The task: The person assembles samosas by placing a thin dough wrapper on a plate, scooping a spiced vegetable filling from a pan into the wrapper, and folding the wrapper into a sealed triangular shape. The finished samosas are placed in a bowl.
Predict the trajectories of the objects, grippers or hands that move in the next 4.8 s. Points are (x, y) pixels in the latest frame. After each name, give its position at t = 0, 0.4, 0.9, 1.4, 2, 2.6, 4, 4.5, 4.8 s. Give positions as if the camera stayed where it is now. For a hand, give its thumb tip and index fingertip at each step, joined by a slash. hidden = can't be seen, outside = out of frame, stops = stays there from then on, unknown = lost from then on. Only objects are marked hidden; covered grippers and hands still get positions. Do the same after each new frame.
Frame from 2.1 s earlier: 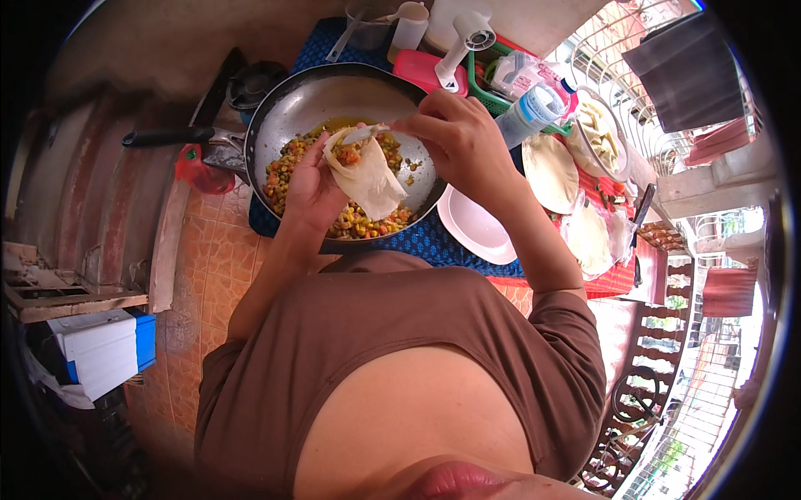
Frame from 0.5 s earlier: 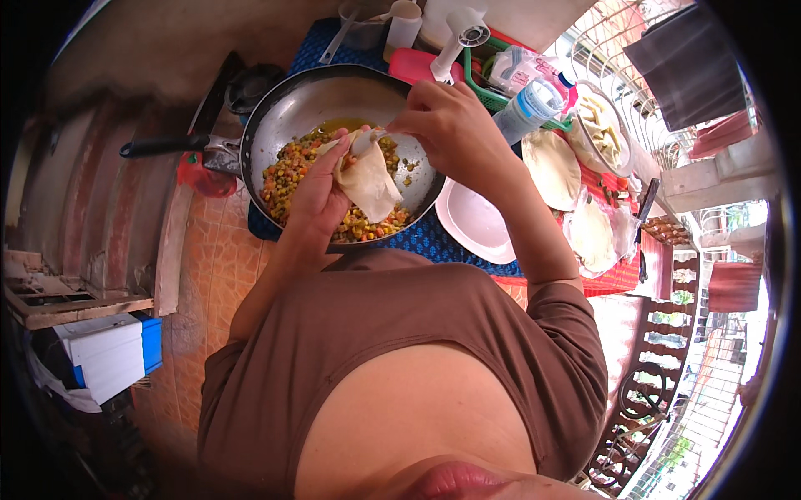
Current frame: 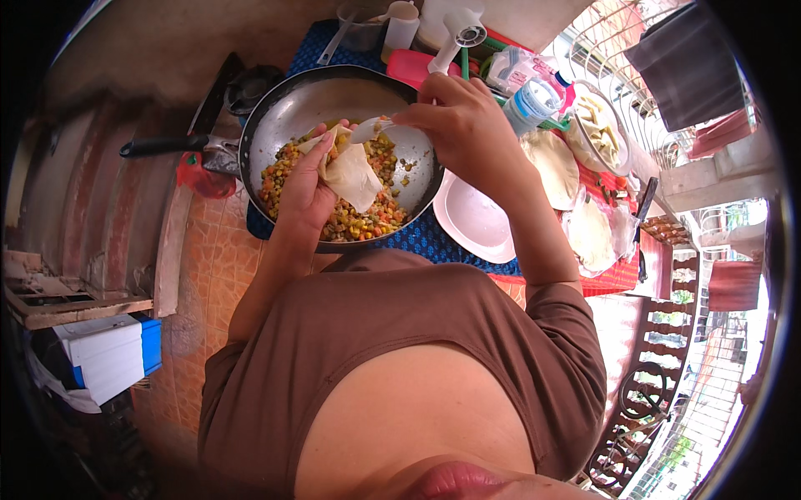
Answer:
filled samosa dough wrapper: (349, 170) (340, 166) (378, 168) (488, 225) (491, 220) (493, 221) (493, 217) (495, 233) (498, 229)
metal spoon: (374, 127) (399, 151) (420, 180) stops
left hand: (329, 137)/(327, 127) (319, 135)/(319, 126) (362, 130)/(367, 112) (499, 209)/(496, 181) (497, 210)/(493, 207) (493, 216)/(491, 207) (488, 229)/(498, 216) (484, 236)/(500, 222) (506, 229)/(502, 222)
right hand: (426, 124)/(405, 119) (442, 148)/(421, 146) (443, 173)/(427, 159) (516, 195)/(491, 205) (503, 208)/(495, 206) (506, 211)/(495, 203) (504, 200)/(508, 189) (508, 215)/(505, 208) (505, 213)/(502, 204)

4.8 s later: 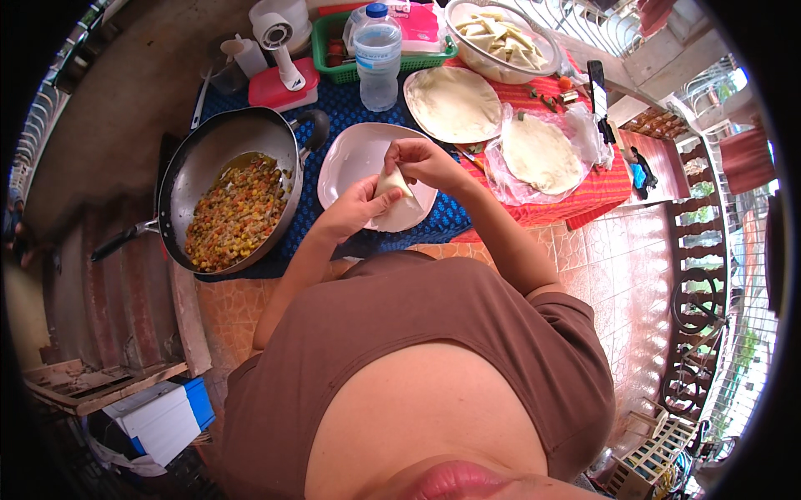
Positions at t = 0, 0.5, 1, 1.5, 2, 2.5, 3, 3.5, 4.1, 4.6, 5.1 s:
filled samosa dough wrapper: (396, 194) (380, 158) (388, 171) (381, 167) (381, 168) (399, 174) (417, 174) (429, 164) (426, 154) (436, 158) (444, 155)
left hand: (398, 190)/(404, 184) (394, 180)/(381, 168) (407, 183)/(400, 162) (403, 182)/(404, 164) (404, 180)/(397, 154) (398, 165)/(403, 160) (402, 150)/(409, 152) (422, 142)/(402, 120) (425, 162)/(418, 151) (427, 162)/(432, 153) (433, 157)/(435, 150)
right hand: (397, 173)/(387, 167) (382, 166)/(391, 147) (386, 162)/(396, 160) (400, 167)/(400, 156) (399, 164)/(392, 161) (411, 166)/(413, 141) (432, 163)/(433, 137) (462, 136)/(449, 117) (430, 161)/(412, 149) (436, 161)/(419, 149) (440, 152)/(428, 139)

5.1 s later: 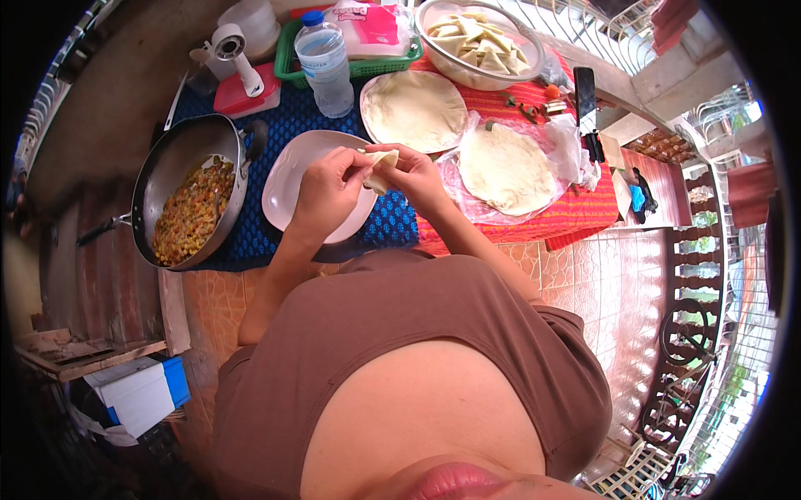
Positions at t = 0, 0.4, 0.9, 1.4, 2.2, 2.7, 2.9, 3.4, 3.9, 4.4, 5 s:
filled samosa dough wrapper: (380, 167) (363, 150) (360, 154) (360, 154) (389, 153) (404, 153) (407, 142) (422, 133) (431, 130) (437, 136) (424, 139)
left hand: (366, 170)/(369, 162) (350, 163)/(345, 163) (351, 167)/(343, 169) (339, 141)/(365, 158) (395, 149)/(392, 154) (400, 139)/(407, 145) (402, 154)/(399, 138) (405, 146)/(411, 122) (414, 136)/(419, 117) (411, 142)/(418, 132) (419, 149)/(409, 127)
right hand: (376, 165)/(369, 150) (355, 154)/(350, 141) (347, 166)/(337, 148) (353, 168)/(338, 126) (411, 168)/(412, 126) (421, 161)/(424, 130) (428, 151)/(432, 125) (435, 144)/(433, 121) (443, 144)/(444, 121) (447, 150)/(450, 120) (446, 147)/(447, 113)

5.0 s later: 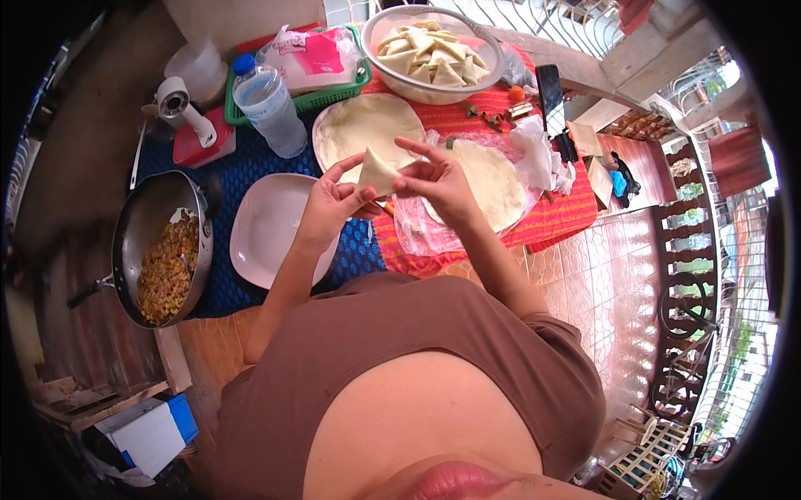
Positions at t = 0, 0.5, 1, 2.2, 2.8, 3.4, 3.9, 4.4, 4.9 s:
filled samosa dough wrapper: (377, 174) (419, 30) hidden hidden hidden hidden hidden hidden hidden
thin round dough wrapper: (367, 130) (367, 130) (367, 130) (367, 130) (326, 159) (296, 203) (299, 229) stops
left hand: (371, 188)/(362, 161) (334, 223)/(330, 194) (297, 241)/(291, 217) (326, 231)/(322, 209) (350, 206)/(281, 140) (291, 206)/(282, 174) (269, 262)/(274, 253) (274, 249)/(267, 237) (271, 242)/(268, 235)
right hand: (399, 182)/(398, 141) (408, 20)/(407, 17) (377, 84)/(369, 77) (369, 184)/(370, 176) (319, 112)/(322, 116) (286, 155)/(291, 145) (349, 231)/(349, 225) (334, 236)/(318, 227) (337, 237)/(311, 232)

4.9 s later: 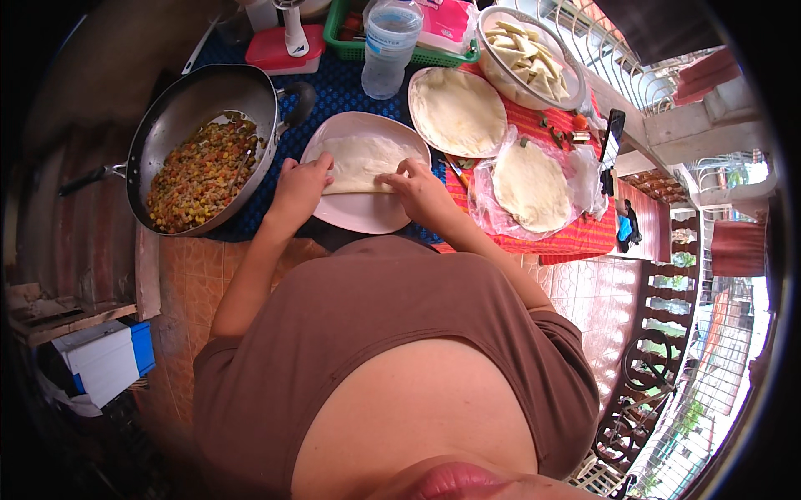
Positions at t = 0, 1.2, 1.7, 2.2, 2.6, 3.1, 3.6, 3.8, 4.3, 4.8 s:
thin round dough wrapper: (363, 166) (351, 170) (362, 174) (368, 178) (367, 178) (371, 177) (376, 176) (381, 179) (396, 160) (432, 154)
right hand: (402, 190)/(379, 178) (394, 169)/(364, 151) (394, 171)/(374, 165) (398, 173)/(378, 171) (401, 171)/(378, 168) (421, 162)/(415, 158) (403, 167)/(407, 160) (402, 166)/(405, 163) (420, 170)/(424, 170) (425, 162)/(411, 146)

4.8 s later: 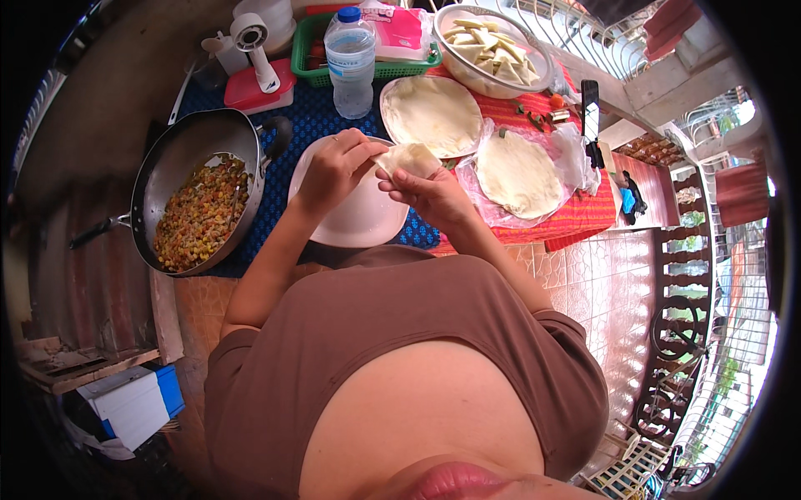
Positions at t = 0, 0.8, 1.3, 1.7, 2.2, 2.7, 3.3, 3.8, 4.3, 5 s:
metal spoon: (250, 186) (250, 186) (250, 186) (250, 186) (250, 186) (250, 186) (250, 186) (257, 207) (271, 193) (250, 189)
thin round dough wrapper: (405, 161) (383, 155) (359, 152) (326, 164) (302, 196) (292, 197) (192, 241) (149, 211) (169, 194) (170, 197)
left hand: (374, 161)/(383, 147) (357, 147)/(378, 129) (332, 145)/(350, 120) (294, 164)/(316, 129) (263, 181)/(289, 151) (247, 192)/(275, 153) (148, 259)/(151, 227) (116, 223)/(121, 199) (136, 199)/(146, 177) (138, 202)/(149, 179)
right hand: (402, 170)/(388, 158) (388, 172)/(377, 162) (374, 157)/(363, 148) (345, 175)/(337, 171) (319, 195)/(312, 178) (308, 216)/(300, 181) (257, 193)/(244, 186) (257, 199)/(254, 196) (274, 182)/(262, 185) (262, 194)/(253, 199)

